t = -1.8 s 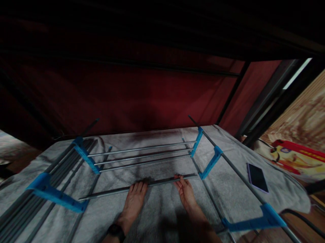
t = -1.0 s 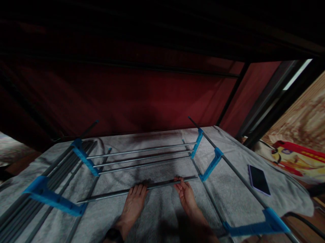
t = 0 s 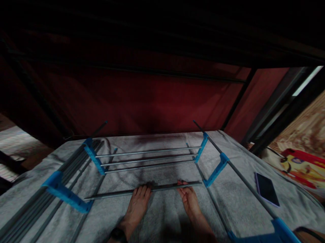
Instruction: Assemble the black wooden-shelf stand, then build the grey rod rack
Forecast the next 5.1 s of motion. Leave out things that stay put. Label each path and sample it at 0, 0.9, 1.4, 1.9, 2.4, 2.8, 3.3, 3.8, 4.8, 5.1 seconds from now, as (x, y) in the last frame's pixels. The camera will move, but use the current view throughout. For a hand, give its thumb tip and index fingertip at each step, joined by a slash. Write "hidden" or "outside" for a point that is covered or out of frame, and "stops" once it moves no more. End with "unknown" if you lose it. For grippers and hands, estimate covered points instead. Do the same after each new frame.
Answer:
grey metal rod: (147, 189) (147, 190) (147, 190) (148, 189) (146, 175) (145, 173) (145, 172) (147, 166) (145, 162) (141, 162)
left hand: (146, 194)/(151, 188) (146, 195)/(150, 190) (147, 194)/(151, 189) (142, 195)/(150, 189) (142, 180)/(146, 173) (145, 176)/(151, 171) (145, 175)/(153, 169) (151, 171)/(158, 164) (149, 166)/(156, 161) (142, 165)/(150, 159)
right hand: (184, 188)/(187, 188) (184, 189)/(186, 187) (183, 190)/(185, 185) (184, 187)/(186, 187) (183, 186)/(184, 185) (187, 180)/(187, 178) (195, 157)/(195, 156) (197, 158)/(198, 159) (194, 155)/(195, 154) (194, 150)/(196, 151)

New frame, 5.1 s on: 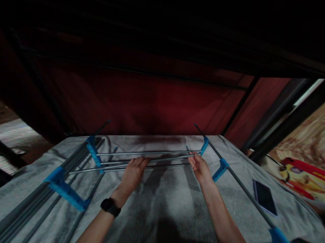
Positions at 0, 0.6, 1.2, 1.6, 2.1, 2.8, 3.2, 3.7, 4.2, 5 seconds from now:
grey metal rod: (141, 163) (146, 162) (148, 165) (145, 174) (142, 189) (143, 191) stops
left hand: (142, 166)/(150, 160) (151, 163)/(153, 159) (150, 167)/(152, 164) (150, 176)/(151, 174) (149, 192)/(152, 189) (148, 194)/(151, 187) (149, 194)/(151, 189) (149, 193)/(152, 190) (150, 194)/(153, 190) (148, 198)/(156, 190)
right hand: (194, 154)/(196, 155) (194, 149)/(198, 152) (196, 150)/(197, 153) (193, 162)/(194, 163) (185, 184)/(185, 184) (184, 185)/(184, 185) (184, 184)/(185, 186) (184, 182)/(185, 184) (185, 183)/(185, 184) (187, 187)/(187, 187)

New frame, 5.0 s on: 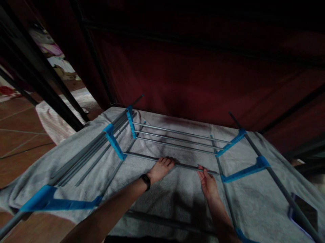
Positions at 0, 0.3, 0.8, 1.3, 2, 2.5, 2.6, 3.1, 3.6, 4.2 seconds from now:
left hand: (167, 167)/(174, 163) (167, 167)/(174, 164) (166, 167)/(174, 163) (167, 166)/(173, 162) (165, 165)/(173, 162) (164, 164)/(172, 161) stops

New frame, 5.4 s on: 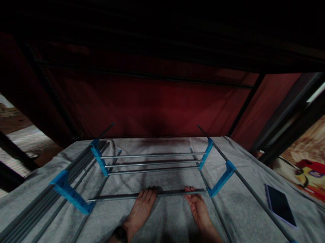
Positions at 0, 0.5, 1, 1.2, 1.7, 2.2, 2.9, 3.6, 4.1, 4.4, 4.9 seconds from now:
left hand: (146, 202)/(157, 192) (146, 202)/(157, 193) (146, 202)/(157, 192) (146, 202)/(157, 193) (146, 202)/(157, 194) (147, 202)/(156, 194) (146, 203)/(157, 194) (146, 202)/(156, 194) (146, 201)/(157, 193) (145, 200)/(156, 192) (152, 192)/(157, 186)

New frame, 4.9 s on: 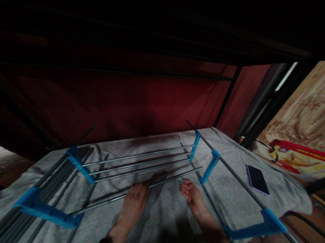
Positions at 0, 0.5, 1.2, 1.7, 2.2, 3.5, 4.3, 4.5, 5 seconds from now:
grey metal rod: (146, 188) (147, 191) (144, 189) (143, 178) (144, 172) (146, 171) (143, 163) (143, 161) (140, 157)
left hand: (145, 192)/(149, 185) (147, 190)/(149, 187) (146, 188)/(147, 183) (149, 180)/(148, 174) (153, 170)/(152, 167) (153, 171)/(154, 167) (155, 159)/(155, 156) (155, 158)/(155, 155) (153, 154)/(153, 150)

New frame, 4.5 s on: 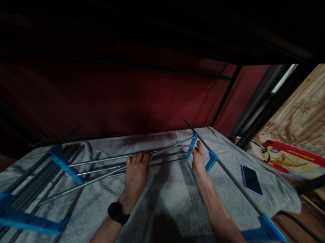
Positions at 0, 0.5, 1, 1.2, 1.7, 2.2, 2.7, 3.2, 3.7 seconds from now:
grey metal rod: (137, 162) (134, 157) (134, 154) (134, 154) (135, 152) stops
left hand: (150, 159)/(149, 155) (148, 155)/(148, 150) (149, 152)/(149, 148) (149, 152)/(149, 148) (149, 152)/(149, 147) (148, 148)/(149, 144) stops
right hand: (192, 149)/(197, 141) (191, 146)/(196, 137) (191, 146)/(195, 137) (191, 146)/(195, 138) (191, 146)/(195, 137) (191, 146)/(194, 138) (191, 146)/(195, 137) (191, 146)/(195, 137) (186, 155)/(189, 149)

